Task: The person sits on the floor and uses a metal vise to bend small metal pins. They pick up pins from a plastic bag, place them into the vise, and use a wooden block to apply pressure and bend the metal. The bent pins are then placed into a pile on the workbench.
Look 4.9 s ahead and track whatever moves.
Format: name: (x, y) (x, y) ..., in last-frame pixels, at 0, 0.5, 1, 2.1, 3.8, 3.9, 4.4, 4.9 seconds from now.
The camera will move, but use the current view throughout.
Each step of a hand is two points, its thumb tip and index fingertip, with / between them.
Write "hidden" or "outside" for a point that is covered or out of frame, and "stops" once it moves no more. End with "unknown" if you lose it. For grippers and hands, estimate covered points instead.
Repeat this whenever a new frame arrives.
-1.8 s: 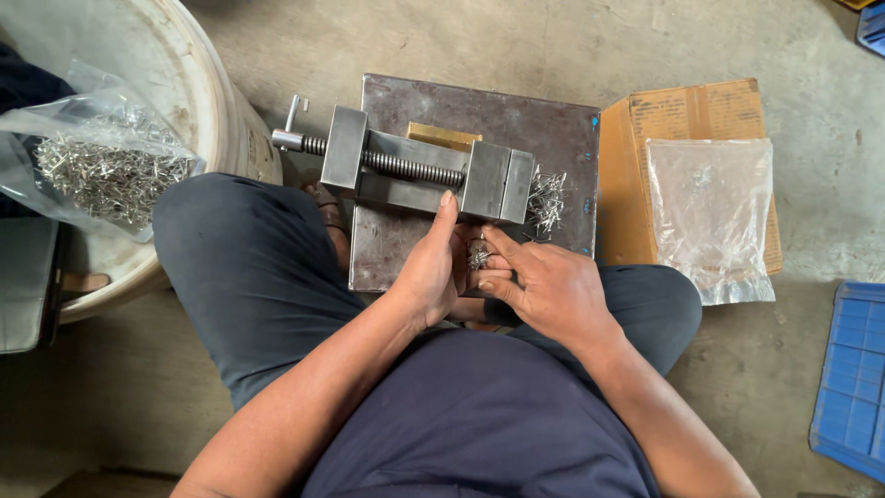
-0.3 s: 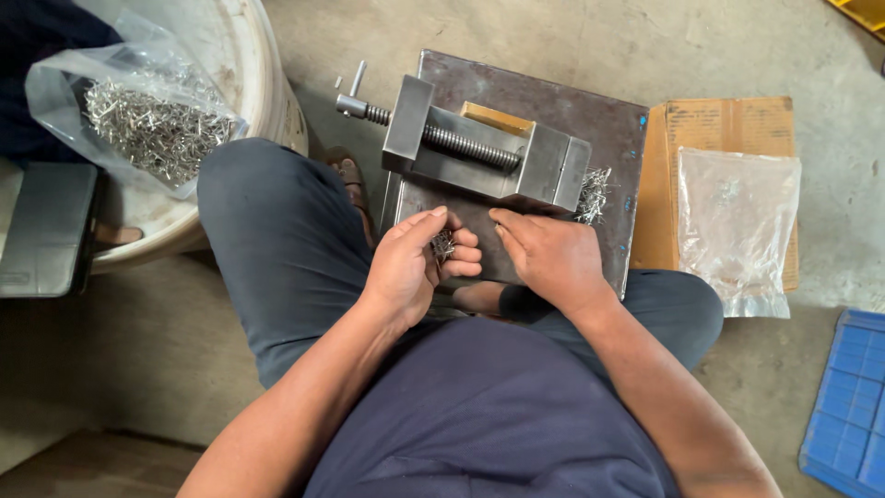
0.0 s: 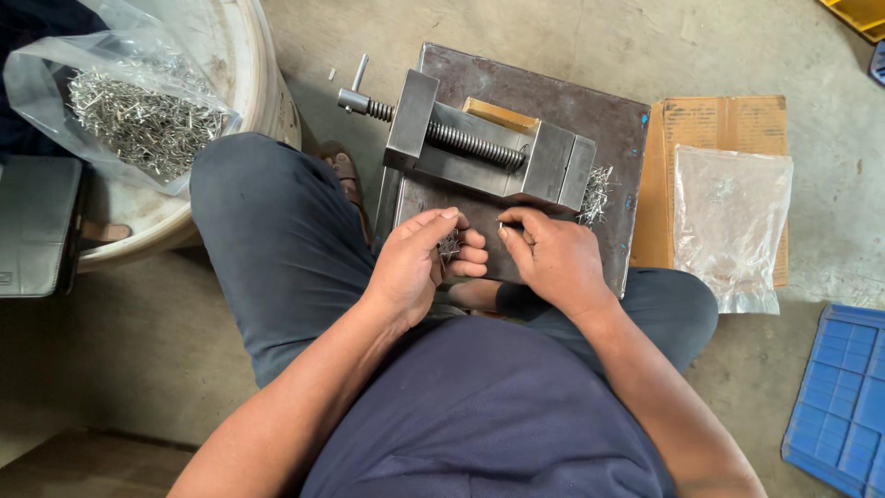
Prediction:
handful of small metal pins: (448, 246) (446, 245) (451, 245) (134, 158) hidden hidden hidden hidden
small metal pin: (501, 225) (503, 233) (506, 234) hidden (557, 251) (556, 253) (551, 257) (546, 275)
left hand: (449, 211)/(465, 225) (450, 210)/(466, 224) (452, 208)/(471, 220) (92, 122)/(109, 122) (178, 148)/(129, 123) (282, 182)/(250, 160) (558, 268)/(553, 249) (555, 296)/(549, 274)
right hand: (502, 233)/(505, 220) (517, 229)/(519, 220) (512, 228)/(518, 225) (625, 223)/(628, 218) (571, 255)/(577, 253) (571, 255)/(575, 254) (574, 262)/(569, 262) (564, 281)/(563, 277)

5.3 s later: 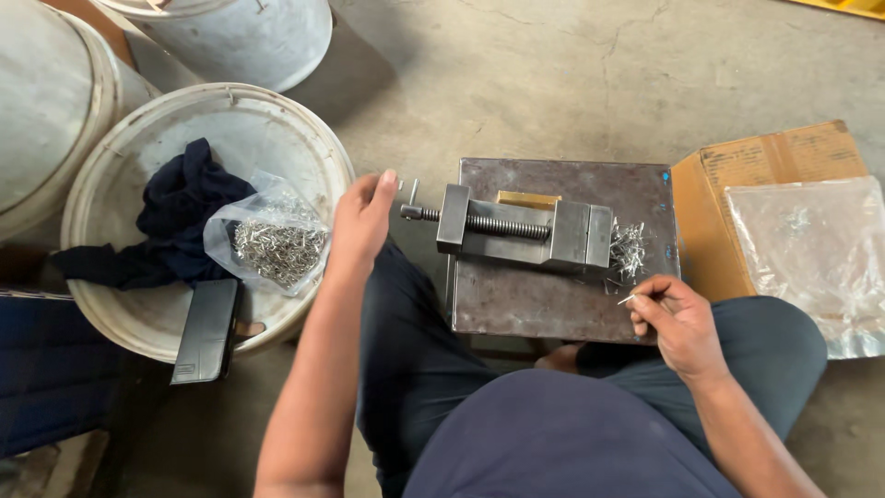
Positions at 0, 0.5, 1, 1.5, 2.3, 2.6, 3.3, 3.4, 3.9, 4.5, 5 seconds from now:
small metal pin: (625, 299) (624, 303) (616, 302) (618, 294) (586, 220) (586, 220) (586, 220) (586, 220) (586, 220) (586, 220) hidden
small metal pin: hidden hidden hidden hidden hidden hidden (601, 289) (600, 292) (593, 308) (614, 239) (592, 222)
left hand: (391, 174)/(394, 183) (411, 221)/(413, 226) (398, 201)/(419, 205) (402, 203)/(421, 201) (400, 209)/(412, 203) (394, 214)/(404, 208) (450, 279)/(447, 280) (498, 302)/(494, 297) (586, 306)/(584, 291) (566, 284)/(562, 283) (558, 282)/(552, 283)
right hand: (636, 298)/(635, 294) (635, 305)/(635, 302) (626, 305)/(626, 304) (631, 294)/(631, 288) (596, 222)/(598, 214) (626, 268)/(626, 261) (606, 295)/(609, 293) (606, 296)/(611, 296) (606, 308)/(604, 312) (618, 244)/(623, 240) (605, 219)/(605, 212)

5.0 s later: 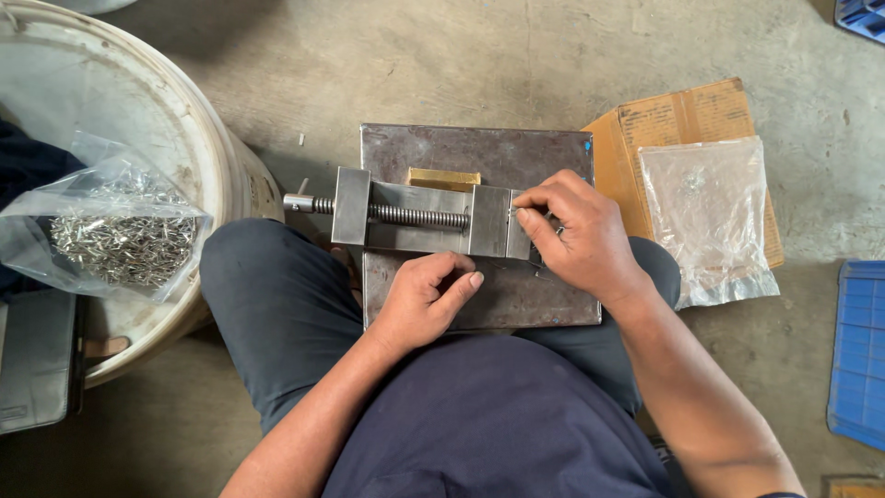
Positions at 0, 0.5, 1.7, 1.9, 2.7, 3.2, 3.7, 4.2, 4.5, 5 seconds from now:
small metal pin: hidden hidden (528, 235) (517, 207) (509, 207) (509, 207) (509, 207) hidden hidden hidden
small metal pin: hidden hidden hidden hidden hidden (532, 269) (531, 275) (506, 292) (506, 304) (496, 301)
left hand: (477, 278)/(471, 277) (478, 278)/(475, 272) (491, 301)/(485, 285) (488, 297)/(483, 281) (487, 292)/(480, 276) (486, 289)/(480, 272) (488, 290)/(481, 274) (506, 318)/(501, 291) (507, 316)/(491, 305) (497, 316)/(479, 310)
right hand: (526, 210)/(526, 202) (517, 282)/(521, 273) (532, 239)/(537, 232) (529, 215)/(533, 209) (543, 218)/(544, 204) (543, 279)/(544, 271) (532, 280)/(535, 275) (519, 294)/(510, 293) (517, 300)/(511, 298) (509, 307)/(507, 299)

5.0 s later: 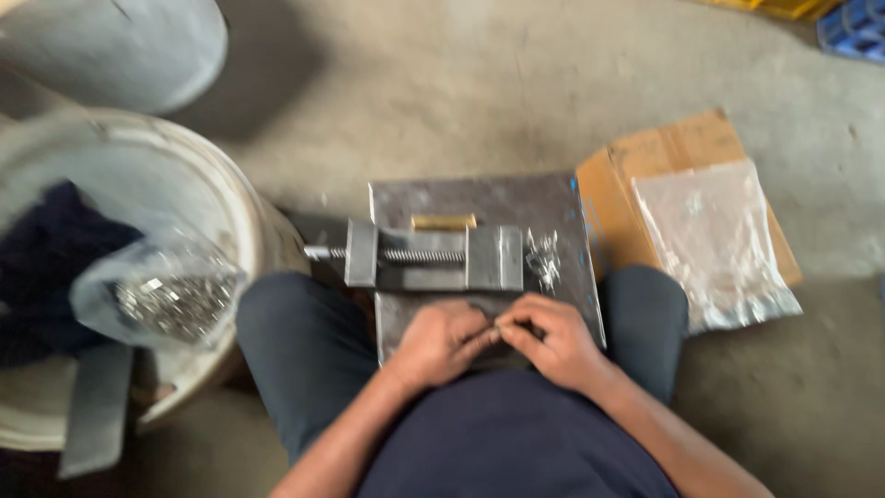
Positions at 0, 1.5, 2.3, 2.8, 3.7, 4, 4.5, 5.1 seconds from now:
small metal pin: (495, 326) (543, 310) (552, 309) (556, 301) (533, 293) (530, 322) (524, 271) (503, 236)
left hand: (496, 340)/(479, 336) (320, 294)/(284, 270) (144, 317)/(83, 274) (364, 299)/(337, 258) (494, 353)/(492, 316) (521, 334)/(515, 314) (499, 320)/(495, 322) (492, 317)/(487, 314)
right hand: (508, 331)/(506, 323) (547, 318)/(545, 311) (559, 320)/(557, 313) (565, 305)/(560, 296) (540, 299)/(542, 296) (541, 322)/(538, 323) (531, 275)/(536, 270) (515, 243)/(514, 233)

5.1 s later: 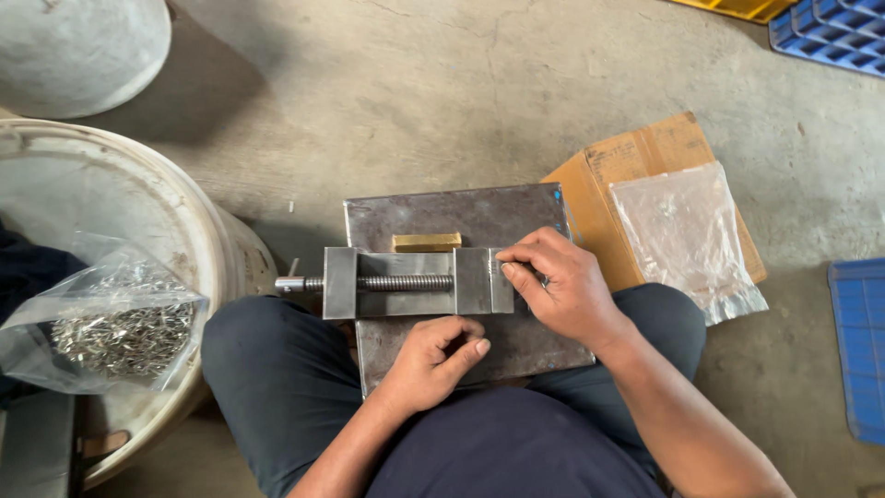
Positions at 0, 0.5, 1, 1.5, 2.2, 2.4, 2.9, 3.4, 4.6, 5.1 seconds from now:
small metal pin: hidden hidden (542, 287) (515, 331) (522, 306) (505, 265) (499, 264) hidden hidden hidden
small metal pin: hidden hidden hidden hidden hidden hidden hidden hidden (505, 338) (504, 282)
left hand: (486, 343)/(480, 339) (485, 341)/(480, 332) (492, 341)/(484, 329) (505, 354)/(503, 321) (499, 349)/(492, 338) (496, 348)/(490, 339) (497, 347)/(491, 339) (494, 343)/(489, 330) (502, 351)/(495, 350) (500, 355)/(496, 336)
right hand: (510, 267)/(509, 256) (558, 298)/(558, 287) (549, 290)/(550, 284) (530, 331)/(527, 333) (529, 311)/(531, 305) (518, 268)/(519, 263) (509, 267)/(508, 260) (547, 318)/(547, 309) (515, 343)/(513, 336) (519, 286)/(522, 282)

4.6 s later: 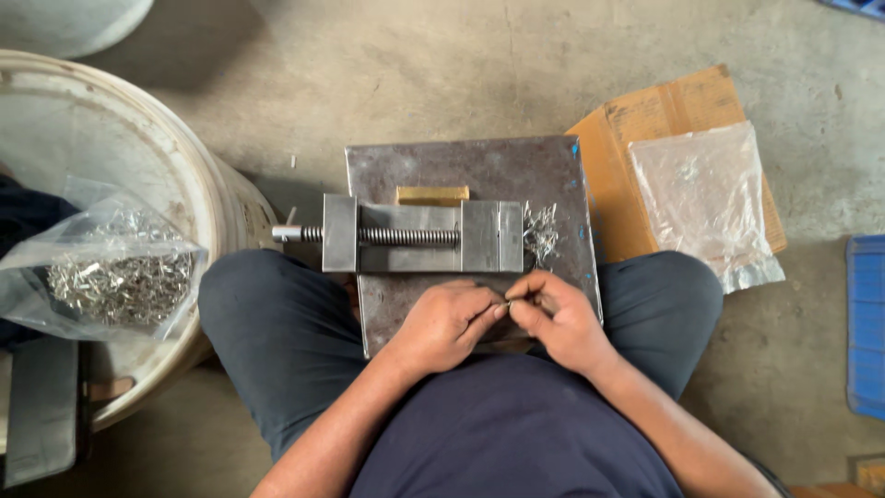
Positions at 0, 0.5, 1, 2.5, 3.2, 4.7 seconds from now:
small metal pin: (506, 302) (507, 242) (502, 237) (506, 223) (500, 223) hidden
left hand: (502, 314)/(495, 313) (500, 317)/(497, 299) (500, 318)/(496, 300) (501, 320)/(497, 302) (498, 316)/(495, 298) (510, 324)/(504, 294)
right hand: (516, 308)/(514, 301) (523, 246)/(526, 242) (510, 240)/(517, 236) (511, 223)/(518, 220) (511, 231)/(513, 222) (526, 298)/(533, 294)

